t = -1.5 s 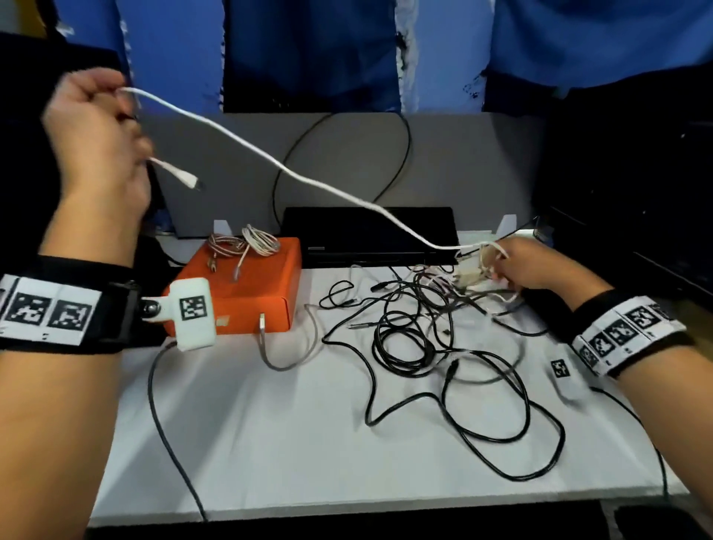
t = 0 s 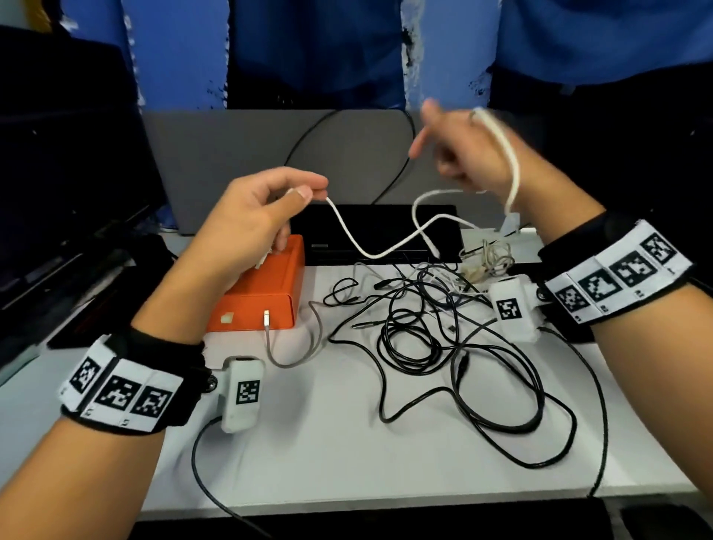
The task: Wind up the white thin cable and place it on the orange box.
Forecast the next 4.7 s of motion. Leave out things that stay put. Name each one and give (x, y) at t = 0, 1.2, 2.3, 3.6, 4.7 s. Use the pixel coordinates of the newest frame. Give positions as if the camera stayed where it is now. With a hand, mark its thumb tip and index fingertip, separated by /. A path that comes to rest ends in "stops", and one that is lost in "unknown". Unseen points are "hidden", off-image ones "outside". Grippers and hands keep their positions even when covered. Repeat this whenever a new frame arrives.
thin white cable: (390, 247) (331, 283) (347, 237) (360, 284) (370, 260)
left hand: (303, 191)/(324, 184) (304, 202)/(338, 203) (327, 209)/(370, 211) (355, 253)/(388, 273) (359, 256)/(376, 275)
right hand: (430, 100)/(416, 158) (352, 322)/(340, 323) (392, 242)/(358, 224) (384, 241)/(382, 262) (384, 233)/(366, 271)

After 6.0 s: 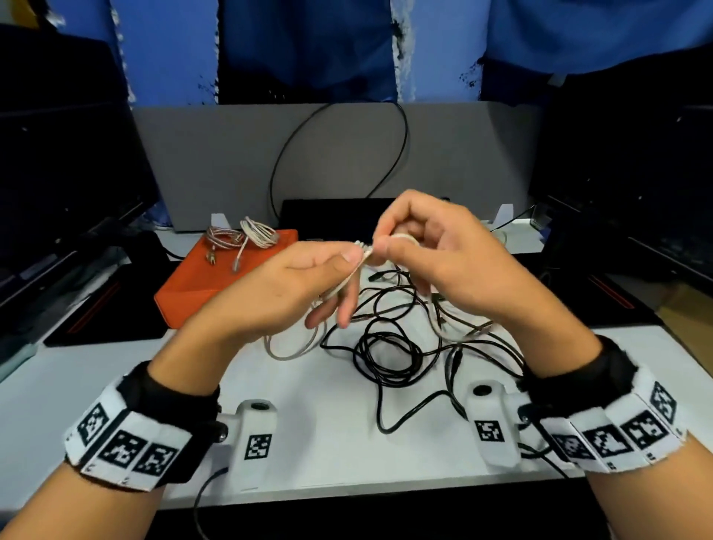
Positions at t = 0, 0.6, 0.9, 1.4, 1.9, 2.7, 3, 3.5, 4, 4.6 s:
thin white cable: (359, 262) (319, 221) (333, 231) (344, 230) (352, 215) (379, 270) (359, 243) (378, 239) (368, 235) (359, 264)
left hand: (358, 250)/(353, 302) (311, 199)/(344, 193) (350, 242)/(344, 255) (320, 206)/(338, 230) (322, 202)/(339, 239) (364, 256)/(369, 259) (339, 234)/(349, 235) (363, 260)/(372, 258) (348, 222)/(347, 218) (350, 265)/(370, 238)
right hand: (376, 246)/(381, 247) (341, 279)/(337, 299) (346, 284)/(352, 301) (374, 213)/(352, 254) (382, 196)/(375, 233) (383, 228)/(387, 262) (380, 224)/(361, 244) (393, 204)/(390, 241) (381, 219)/(388, 246) (368, 233)/(370, 266)

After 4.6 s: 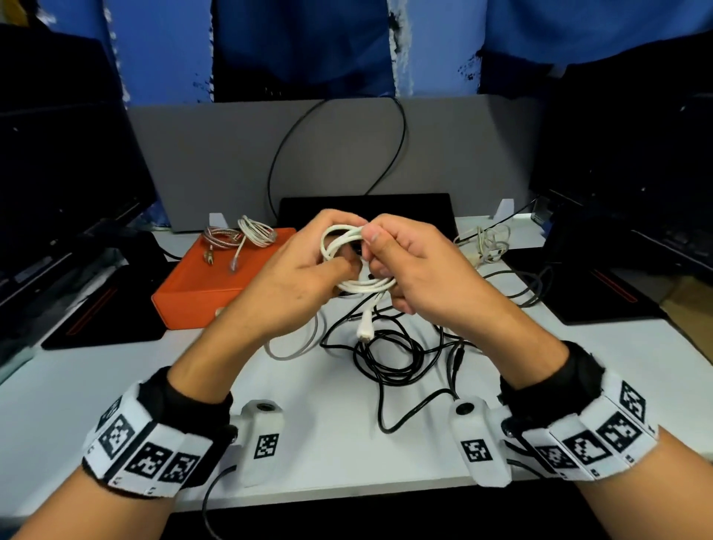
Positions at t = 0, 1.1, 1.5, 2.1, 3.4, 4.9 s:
thin white cable: (356, 261) (382, 249) (381, 254) (357, 250) (360, 239) (363, 248)
left hand: (348, 262)/(368, 235) (351, 237)/(361, 260) (360, 241)/(367, 263) (343, 237)/(340, 249) (338, 229)/(339, 244) (342, 230)/(334, 240)
right hand: (365, 229)/(368, 262) (385, 215)/(384, 249) (382, 222)/(380, 254) (371, 252)/(363, 245) (412, 220)/(390, 224) (365, 284)/(345, 267)

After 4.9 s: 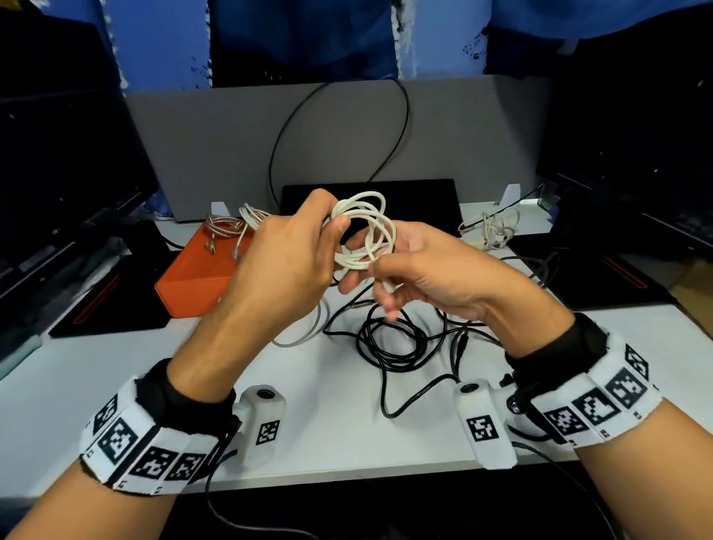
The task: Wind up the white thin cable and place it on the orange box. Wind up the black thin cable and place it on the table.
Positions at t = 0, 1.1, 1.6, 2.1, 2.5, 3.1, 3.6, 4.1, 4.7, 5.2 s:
thin white cable: (363, 232) (356, 206) (345, 231) (309, 232) (203, 231) (206, 254) stops
thin black cable: (341, 272) (341, 272) (341, 272) (341, 272) (341, 272) (341, 272) (341, 272) (396, 256) (412, 146) (383, 135)
thick black cable: (403, 345) (403, 345) (403, 345) (403, 345) (403, 345) (403, 345) (412, 344) (438, 320) (428, 326) (428, 326)
left hand: (343, 214)/(335, 225) (347, 226)/(346, 217) (335, 215)/(331, 193) (296, 217)/(305, 210) (191, 221)/(200, 219) (231, 241)/(233, 240) (352, 296)/(336, 287) (354, 260)/(349, 262) (347, 61)/(341, 76) outside/(291, 43)
right hand: (366, 270)/(347, 253) (393, 200)/(370, 220) (377, 221)/(352, 238) (357, 244)/(333, 253) (361, 265)/(351, 282) (365, 269)/(355, 285) (395, 319)/(385, 308) (417, 277)/(413, 258) (413, 254)/(415, 245) (369, 223)/(369, 234)

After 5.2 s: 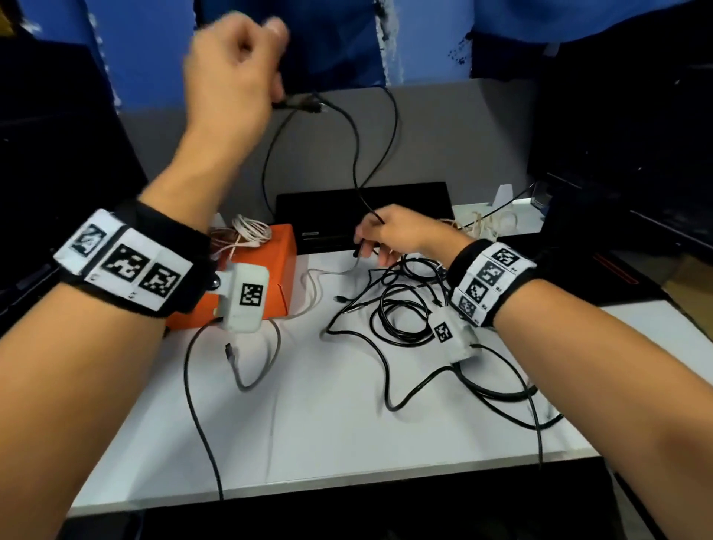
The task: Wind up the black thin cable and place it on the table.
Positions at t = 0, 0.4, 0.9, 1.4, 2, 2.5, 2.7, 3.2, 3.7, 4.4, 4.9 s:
thin black cable: (354, 150) (320, 136) (332, 258) (311, 250) (289, 294) (313, 224) (313, 202) (273, 286) (299, 254) (341, 260) (333, 264)
right hand: (360, 230)/(360, 241) (425, 184)/(427, 180) (340, 225)/(327, 220) (367, 228)/(377, 241) (402, 228)/(386, 180) (388, 191)/(381, 197) (399, 190)/(388, 194) (334, 291)/(345, 303) (338, 232)/(356, 240) (351, 224)/(366, 245) (354, 231)/(367, 259)

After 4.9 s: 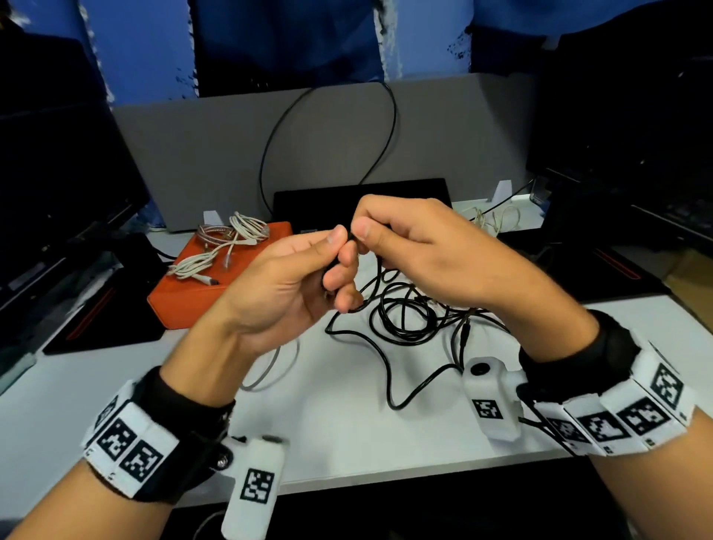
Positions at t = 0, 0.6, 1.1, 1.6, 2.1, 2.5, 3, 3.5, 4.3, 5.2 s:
thin black cable: (350, 254) (354, 251) (318, 237) (355, 247) (345, 264) (344, 250) (329, 230) (344, 250) (317, 210) (342, 232)
left hand: (343, 233)/(352, 266) (340, 232)/(370, 245) (294, 199)/(315, 202) (351, 241)/(364, 265) (340, 240)/(352, 271) (336, 223)/(350, 244) (330, 225)/(351, 228) (336, 237)/(355, 268) (308, 185)/(350, 206) (330, 217)/(352, 240)
right hand: (356, 226)/(370, 255) (364, 193)/(361, 220) (339, 277)/(354, 296) (358, 226)/(355, 217) (349, 222)/(368, 246) (365, 194)/(372, 225) (341, 290)/(368, 306) (351, 223)/(345, 242) (364, 217)/(363, 237) (367, 200)/(358, 219)

